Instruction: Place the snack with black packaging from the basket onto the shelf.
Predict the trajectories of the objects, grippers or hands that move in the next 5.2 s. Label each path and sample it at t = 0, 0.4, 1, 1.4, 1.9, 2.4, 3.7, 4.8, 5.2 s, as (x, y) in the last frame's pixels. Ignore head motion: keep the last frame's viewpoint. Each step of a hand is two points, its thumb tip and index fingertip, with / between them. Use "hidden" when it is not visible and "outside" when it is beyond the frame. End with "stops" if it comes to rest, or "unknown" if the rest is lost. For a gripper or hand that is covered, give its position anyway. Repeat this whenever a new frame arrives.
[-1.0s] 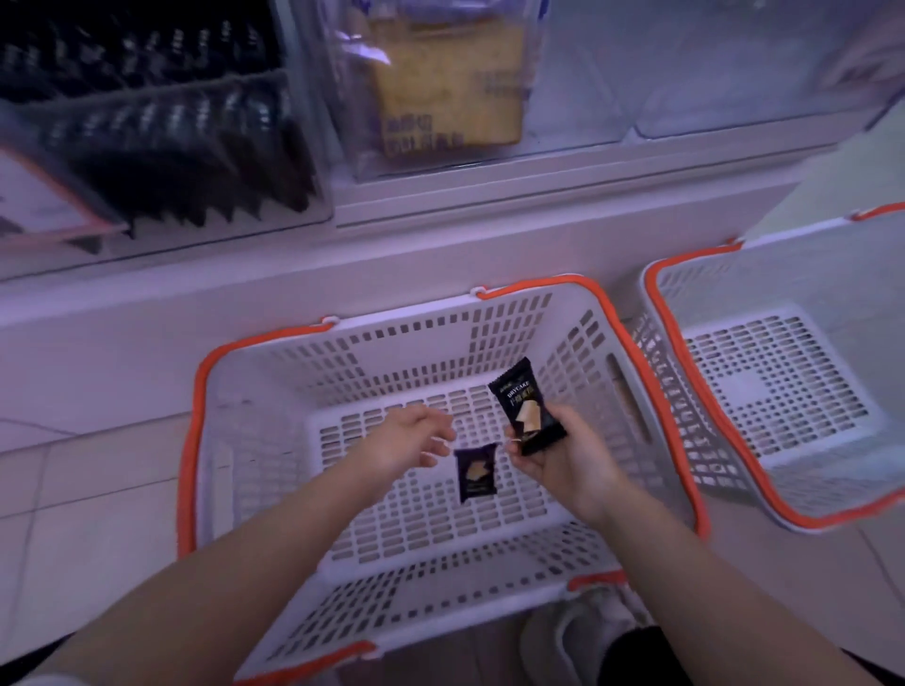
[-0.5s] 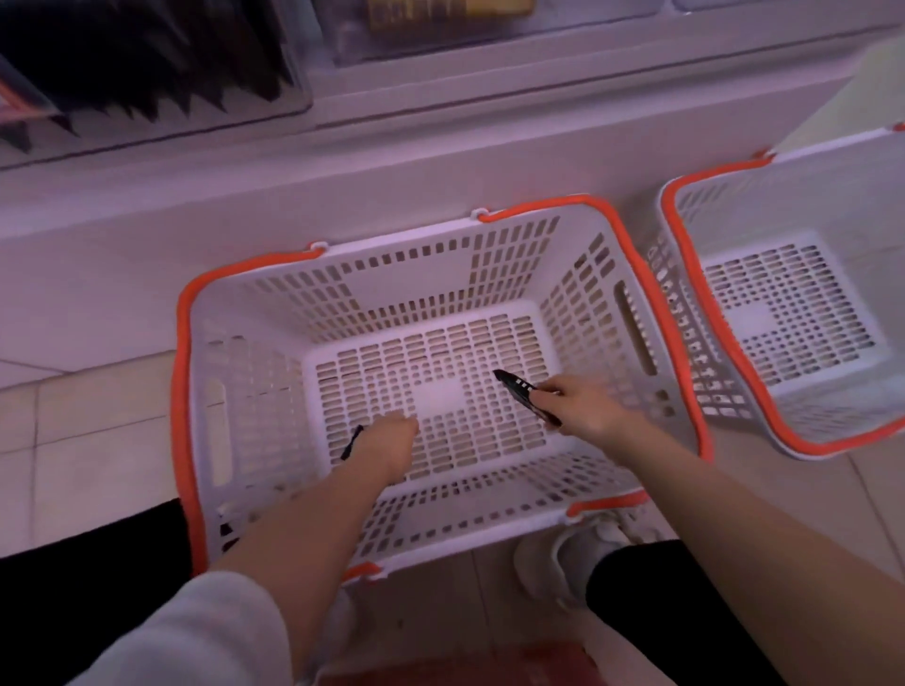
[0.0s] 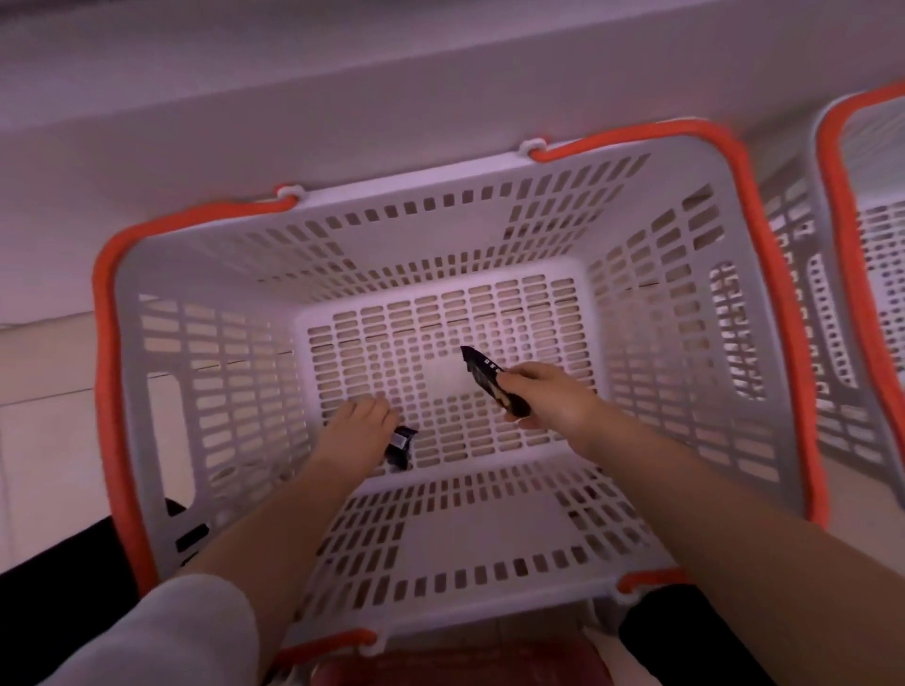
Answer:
black snack packet: (493, 380) (540, 383) (491, 629) hidden hidden hidden hidden hidden hidden
black snack packet: (397, 446) (408, 357) outside hidden hidden hidden hidden hidden hidden
left hand: (380, 437)/(393, 406) (391, 349)/(423, 339) (245, 602)/(315, 629) unknown
right hand: (496, 373)/(492, 390) (551, 369)/(527, 390) (418, 627)/(385, 615) unknown

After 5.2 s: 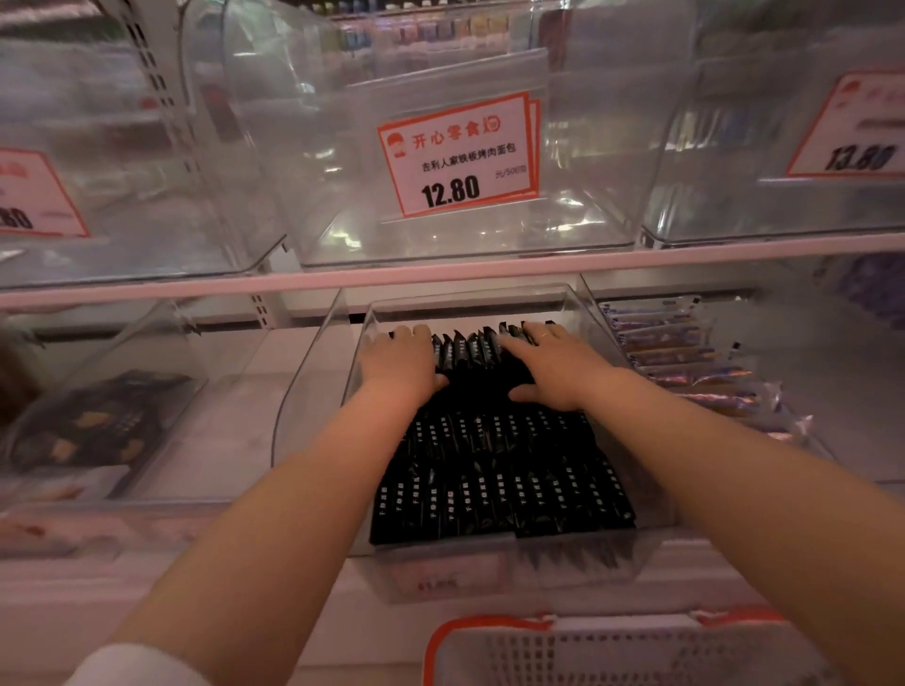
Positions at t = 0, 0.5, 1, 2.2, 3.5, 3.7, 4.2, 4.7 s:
clear plastic bin of black snack packets: (488, 441) (486, 444) (496, 418) (494, 410) stops
left hand: (446, 374)/(418, 331) (460, 568)/(445, 544) (463, 485)/(451, 469) (447, 490)/(474, 439) (452, 487)/(458, 429) (404, 485)/(420, 432) (427, 450)/(431, 427) (476, 355)/(473, 316)
right hand: (508, 390)/(499, 329) (562, 549)/(586, 527) (562, 486)/(589, 480) (563, 507)/(557, 458) (597, 502)/(562, 445) (591, 449)/(559, 427) (511, 475)/(515, 445) (546, 338)/(540, 326)

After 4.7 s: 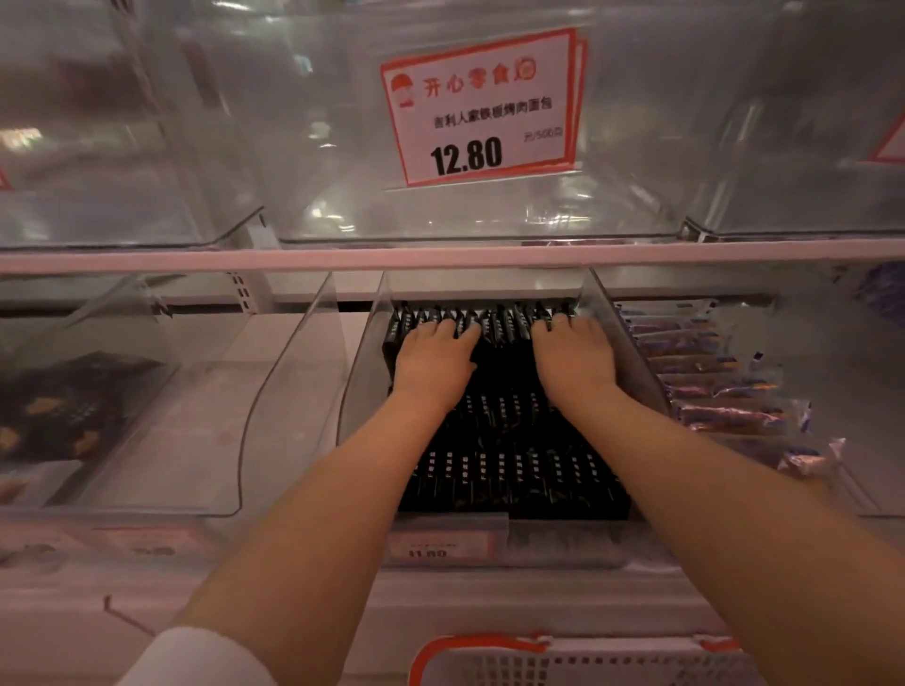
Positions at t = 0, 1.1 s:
left hand: (473, 354)/(472, 311) (699, 435)/(668, 417)
right hand: (552, 338)/(544, 325) (820, 437)/(800, 422)

